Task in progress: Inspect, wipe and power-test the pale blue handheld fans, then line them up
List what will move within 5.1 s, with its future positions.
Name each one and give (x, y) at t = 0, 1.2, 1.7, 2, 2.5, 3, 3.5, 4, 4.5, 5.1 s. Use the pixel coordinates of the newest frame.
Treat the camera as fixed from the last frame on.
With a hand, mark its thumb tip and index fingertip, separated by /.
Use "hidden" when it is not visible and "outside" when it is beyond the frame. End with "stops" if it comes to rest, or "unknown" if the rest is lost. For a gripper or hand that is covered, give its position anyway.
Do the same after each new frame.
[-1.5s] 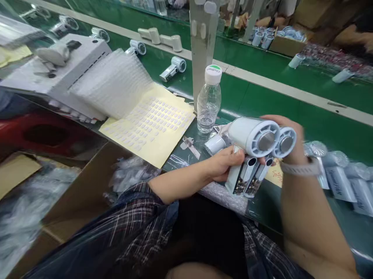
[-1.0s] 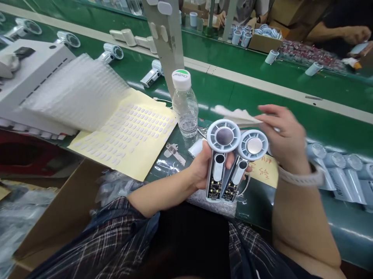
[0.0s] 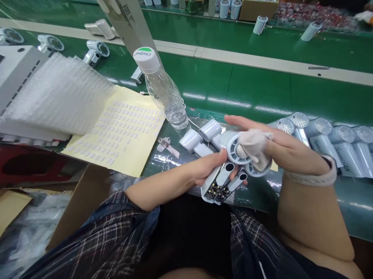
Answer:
pale blue handheld fan: (228, 161) hidden (201, 144) (220, 148) (233, 142) (256, 161) (251, 164) (252, 171) (243, 165) (243, 170)
pale blue handheld fan: (245, 175) hidden (232, 145) (255, 142) (269, 154) (300, 170) (328, 193) (293, 172) (276, 169) (280, 172)
small whitish wiping cloth: (254, 146) (268, 148) hidden hidden hidden hidden hidden hidden hidden hidden
right hand: (261, 139)/(234, 124) (244, 149)/(257, 143) (249, 141)/(259, 127) (236, 154)/(237, 142) (278, 170)/(254, 148) (302, 166)/(276, 165) (362, 217)/(312, 182) (293, 171)/(286, 161) (280, 170)/(268, 165) (284, 173)/(267, 164)

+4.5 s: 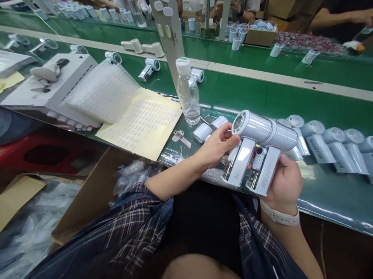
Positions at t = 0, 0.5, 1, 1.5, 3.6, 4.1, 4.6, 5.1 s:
pale blue handheld fan: (247, 141) (247, 142) (247, 138) (242, 154) hidden (225, 132) (314, 184) hidden
pale blue handheld fan: (274, 150) (277, 151) (274, 148) (282, 167) hidden (278, 146) (338, 190) hidden
small whitish wiping cloth: hidden hidden hidden hidden (226, 145) (226, 145) (228, 138) (185, 124)
left hand: (244, 134)/(240, 133) (243, 139)/(241, 136) (249, 140)/(238, 147) (246, 151)/(252, 141) unknown
right hand: (277, 152)/(267, 148) (280, 152)/(266, 146) (270, 150)/(270, 142) (254, 165)/(280, 150) unknown

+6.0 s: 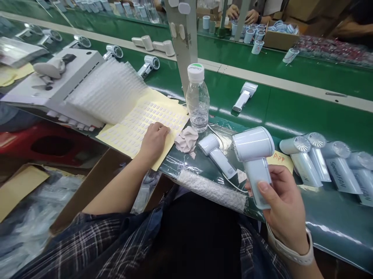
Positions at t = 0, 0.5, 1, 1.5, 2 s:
pale blue handheld fan: (255, 159) (245, 168) (232, 168) (233, 168) (242, 172)
left hand: (166, 130)/(169, 133) (245, 161)/(232, 161) (117, 117)/(103, 99) (85, 98)/(79, 101) unknown
right hand: (257, 177)/(262, 173) (248, 181)/(253, 177) (241, 184)/(248, 177) (240, 184)/(247, 177) (245, 183)/(246, 179)

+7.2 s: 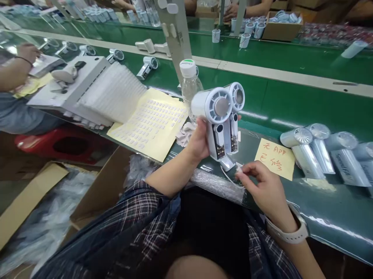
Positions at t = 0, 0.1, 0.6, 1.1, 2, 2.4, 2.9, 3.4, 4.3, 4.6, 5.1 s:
pale blue handheld fan: (235, 110) (231, 109) (220, 110) (224, 114) (264, 137) (294, 156) (280, 149) (275, 152) (276, 153) stops
pale blue handheld fan: (214, 118) (210, 113) (204, 118) (197, 119) (254, 169) (246, 141) (250, 138) (248, 143) (247, 140) (244, 139) (250, 140)
white charging cable: (233, 180) (224, 174) (209, 167) (217, 171) (219, 129) stops
left hand: (197, 110)/(225, 115) (192, 105)/(223, 118) (187, 119)/(217, 131) (179, 116)/(213, 133) (242, 173)/(249, 149) (251, 167)/(252, 152) (249, 170)/(250, 145) (249, 170)/(247, 151) (249, 158)/(245, 145) (252, 158)/(242, 141) (238, 142)/(237, 140)
right hand: (238, 169)/(243, 172) (229, 170)/(232, 167) (219, 157)/(221, 170) (229, 161)/(226, 169) (253, 171)/(258, 150) (273, 169)/(273, 158) (264, 163)/(263, 154) (259, 166)/(258, 157) (265, 161)/(259, 157) (267, 160)/(263, 157) (283, 161)/(265, 150)

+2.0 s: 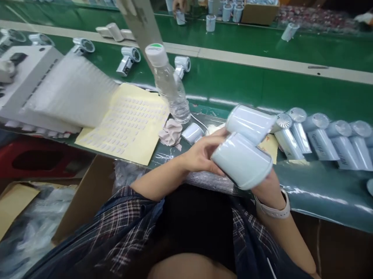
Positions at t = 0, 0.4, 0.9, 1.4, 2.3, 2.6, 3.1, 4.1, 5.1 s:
pale blue handheld fan: (248, 128) (277, 143) (264, 138) (259, 141) (260, 142) (260, 142) (262, 143) (264, 147) (266, 144)
pale blue handheld fan: (240, 161) (230, 133) (234, 130) (233, 135) (231, 133) (229, 132) (234, 132) (226, 135) (236, 137)
left hand: (228, 168)/(234, 142) (237, 160)/(237, 144) (236, 163)/(235, 137) (236, 163)/(232, 144) (235, 150)/(231, 138) (237, 150)/(228, 133) (222, 136)/(222, 133) (218, 135)/(237, 138) (230, 148)/(227, 138)
right hand: (240, 163)/(243, 141) (258, 158)/(258, 147) (250, 154)/(248, 144) (245, 157)/(245, 148) (251, 152)/(245, 148) (252, 150)/(249, 147) (267, 150)/(250, 140) (272, 147)/(250, 147) (273, 147)/(257, 140)

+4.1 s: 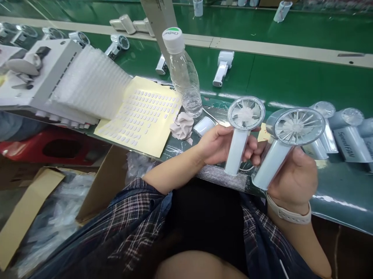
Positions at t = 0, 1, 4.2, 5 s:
pale blue handheld fan: (287, 142) (287, 140) (347, 193) (270, 120)
pale blue handheld fan: (242, 129) (254, 131) (211, 118) (214, 110)
left hand: (234, 128)/(254, 132) (248, 142)/(242, 133) (192, 92)/(224, 120) (192, 86)/(221, 122)
right hand: (298, 142)/(269, 142) (296, 143)/(277, 135) outside/(316, 151) (261, 123)/(254, 128)

